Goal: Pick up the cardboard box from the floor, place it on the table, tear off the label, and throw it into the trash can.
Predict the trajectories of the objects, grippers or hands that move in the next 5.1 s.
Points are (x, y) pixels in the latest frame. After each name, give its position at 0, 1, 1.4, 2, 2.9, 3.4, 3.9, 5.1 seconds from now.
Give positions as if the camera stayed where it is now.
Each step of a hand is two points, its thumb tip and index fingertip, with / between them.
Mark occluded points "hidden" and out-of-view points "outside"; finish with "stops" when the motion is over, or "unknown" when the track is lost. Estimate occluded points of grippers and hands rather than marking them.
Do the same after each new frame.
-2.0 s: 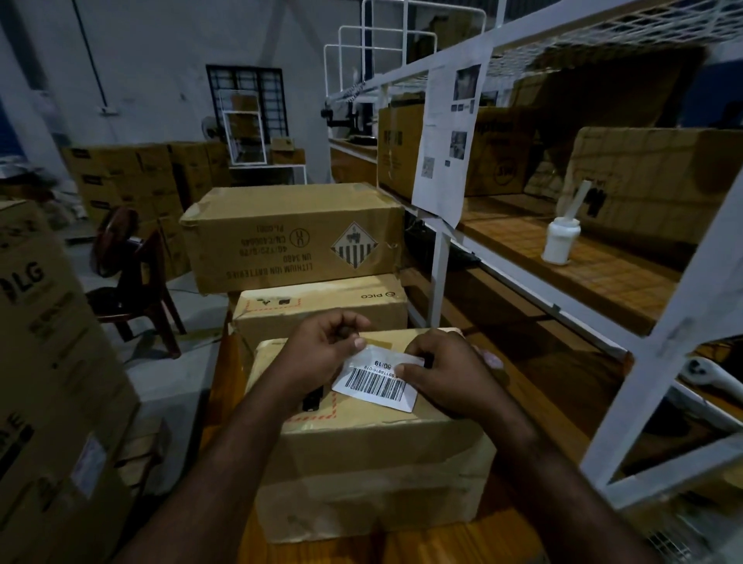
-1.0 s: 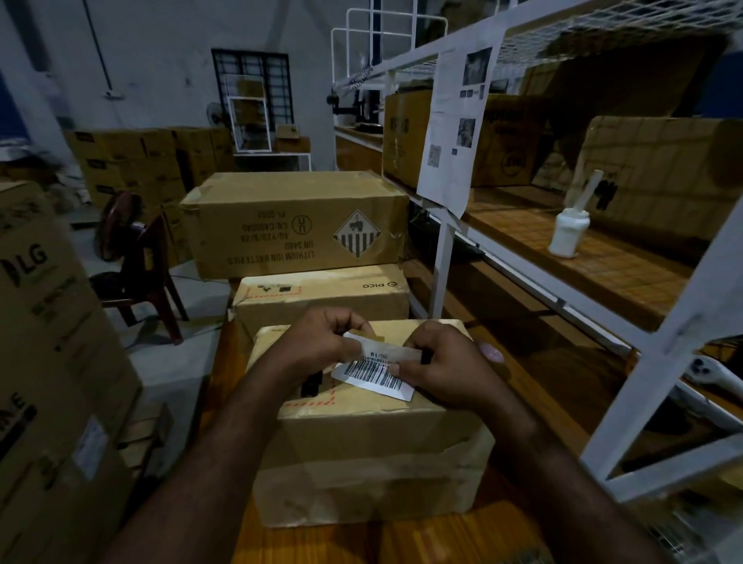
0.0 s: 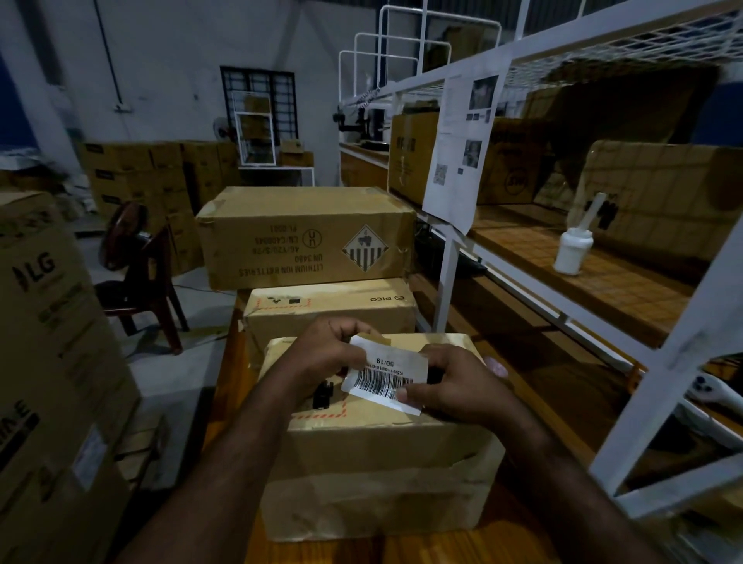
PICO cardboard box with taped corner: (381, 440) (381, 440) (374, 429) (380, 409) (372, 416) (374, 420) (362, 418) (374, 400)
large white barcode label: (385, 374) (397, 352) (372, 320) (359, 309) (358, 306) (350, 299) (345, 299) (345, 292)
left hand: (362, 365)/(379, 345) (374, 364)/(384, 348) (358, 323)/(362, 320) (344, 309)/(351, 309) (346, 306)/(351, 308) (337, 300)/(342, 301) (331, 300)/(336, 304) (330, 296)/(336, 294)
right hand: (396, 389)/(399, 377) (410, 371)/(406, 356) (420, 351)/(416, 341) (315, 395)/(358, 352) (340, 359)/(367, 369) (416, 346)/(434, 349) (356, 364)/(363, 347) (305, 372)/(340, 338)

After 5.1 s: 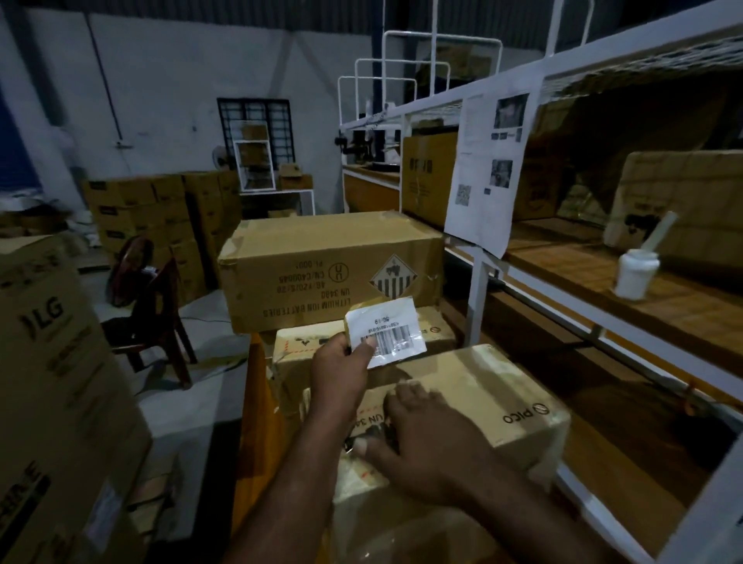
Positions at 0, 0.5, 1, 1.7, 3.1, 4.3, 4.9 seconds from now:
PICO cardboard box with taped corner: (435, 459) (440, 440) (484, 365) (381, 62) (367, 193) hidden hidden
large white barcode label: (385, 333) (359, 350) (341, 226) outside (298, 263) hidden hidden
left hand: (370, 338)/(376, 335) (342, 359)/(350, 358) (305, 239)/(315, 247) outside (265, 274)/(255, 258) unknown
right hand: (358, 434)/(385, 385) (497, 390)/(511, 372) (565, 260)/(581, 233) (474, 151)/(514, 45) (326, 247)/(326, 229) unknown

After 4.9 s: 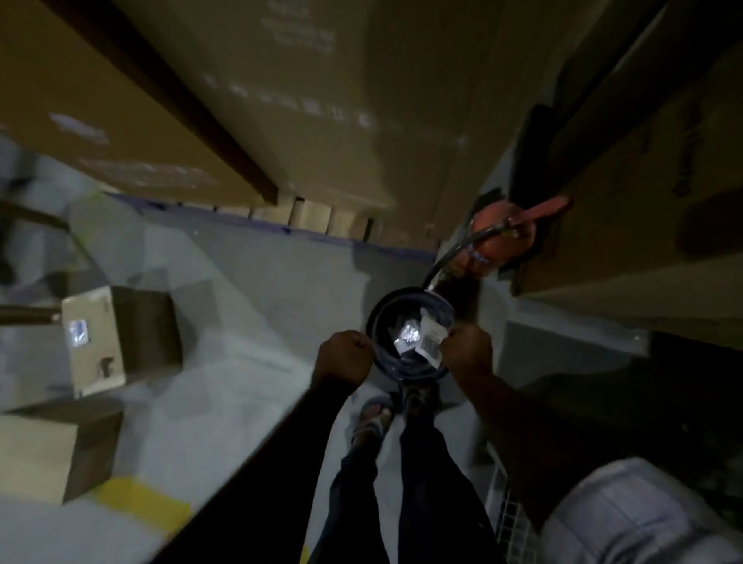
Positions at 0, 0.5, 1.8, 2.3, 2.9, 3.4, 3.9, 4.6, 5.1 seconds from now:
large white barcode label: (432, 338) (390, 339) hidden hidden hidden hidden hidden hidden hidden
PICO cardboard box with worn edges: (120, 338) (120, 338) (120, 338) (117, 340) outside outside outside hidden hidden
small white barcode label: (78, 333) (78, 333) (78, 333) (76, 333) outside outside hidden hidden hidden
left hand: (371, 346)/(375, 352) (318, 363)/(325, 367) outside (66, 382)/(69, 395) outside outside unknown
right hand: (451, 338)/(449, 339) (414, 345)/(415, 356) outside (68, 322)/(70, 297) outside outside unknown

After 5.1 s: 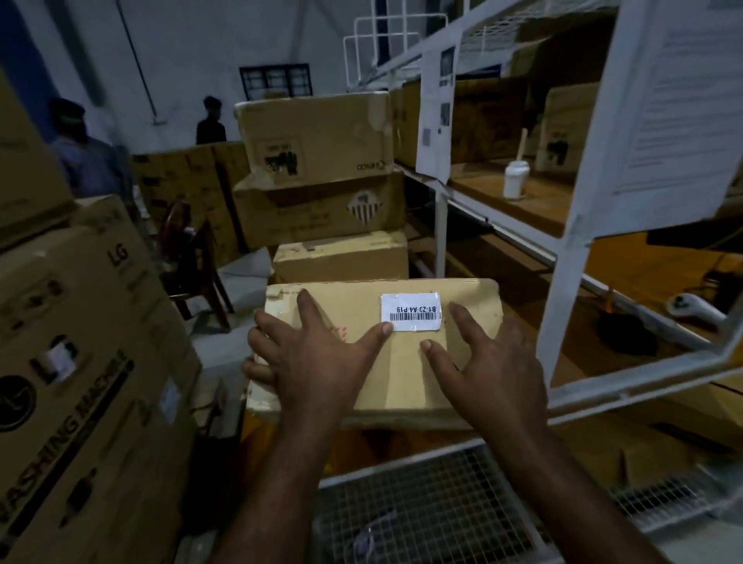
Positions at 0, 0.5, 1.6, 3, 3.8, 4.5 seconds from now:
PICO cardboard box with worn edges: (377, 351) (360, 312) (365, 301) stops
small white barcode label: (411, 312) (374, 259) (379, 247) (379, 241) (383, 241) (383, 234)
left hand: (390, 321)/(303, 292) (377, 279)/(344, 248) (377, 261)/(374, 250) (366, 250)/(368, 252) (365, 252)/(362, 245) (369, 250)/(362, 240)
right hand: (428, 342)/(456, 299) (401, 283)/(418, 263) (384, 256)/(388, 241) (392, 246)/(384, 240) (390, 247)/(386, 244) (378, 251)/(381, 235)

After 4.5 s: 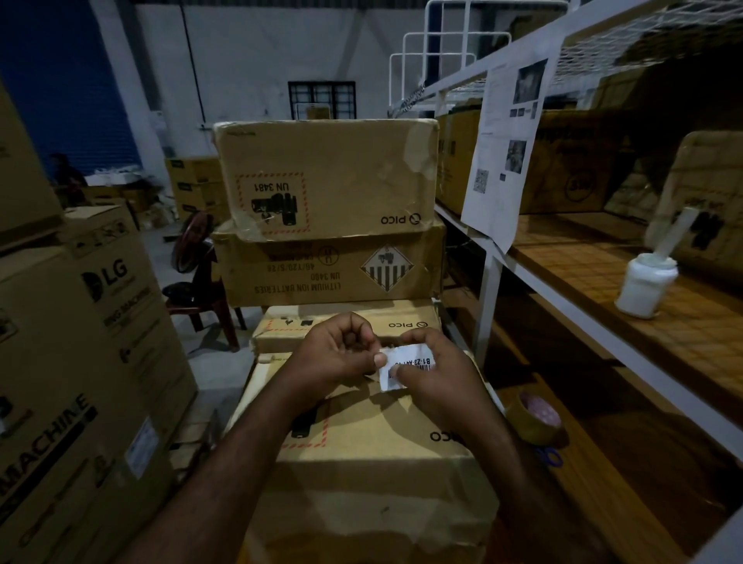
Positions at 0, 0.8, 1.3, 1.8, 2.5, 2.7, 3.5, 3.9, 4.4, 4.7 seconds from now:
PICO cardboard box with worn edges: (366, 451) (366, 451) (366, 451) (366, 451) (366, 451) (366, 451) (366, 451) (368, 446) (358, 437) (353, 436)
small white barcode label: (405, 364) (355, 326) (348, 318) (348, 317) (342, 312) (342, 312) (346, 312) (342, 312) (336, 303) (345, 311)
left hand: (382, 360)/(373, 342) (341, 318)/(339, 321) (335, 314)/(332, 317) (336, 311)/(333, 315) (329, 308)/(330, 308) (329, 308)/(329, 308) (333, 307)/(332, 306) (330, 306)/(329, 307) (326, 300)/(327, 308) (335, 310)/(338, 316)
right hand: (396, 363)/(403, 336) (361, 416)/(385, 373) (364, 419)/(386, 371) (352, 384)/(396, 347) (330, 386)/(382, 344) (340, 451)/(392, 383) (319, 383)/(377, 342) (354, 394)/(405, 346) (306, 409)/(327, 374) (314, 390)/(331, 391)

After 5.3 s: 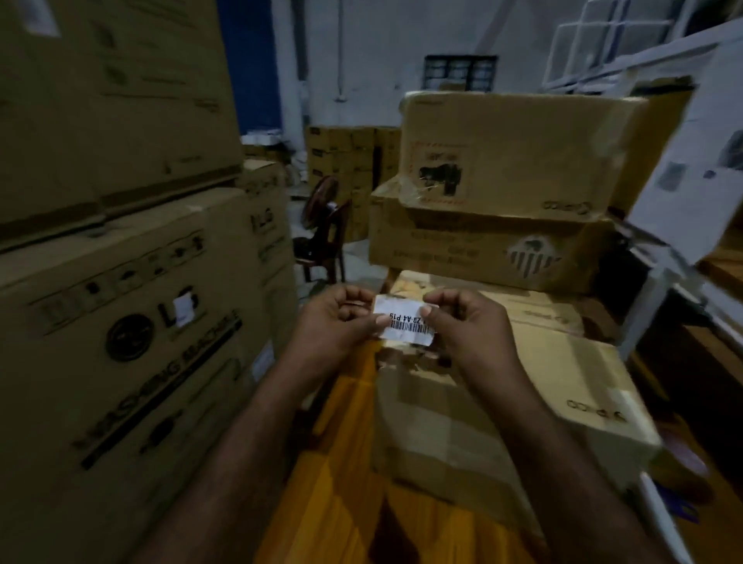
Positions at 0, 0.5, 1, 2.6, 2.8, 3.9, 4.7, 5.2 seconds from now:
small white barcode label: (404, 320) outside outside outside hidden hidden hidden hidden
left hand: (384, 322)/(376, 306) outside outside outside outside unknown
right hand: (425, 308)/(423, 301) outside/(102, 547) outside unknown

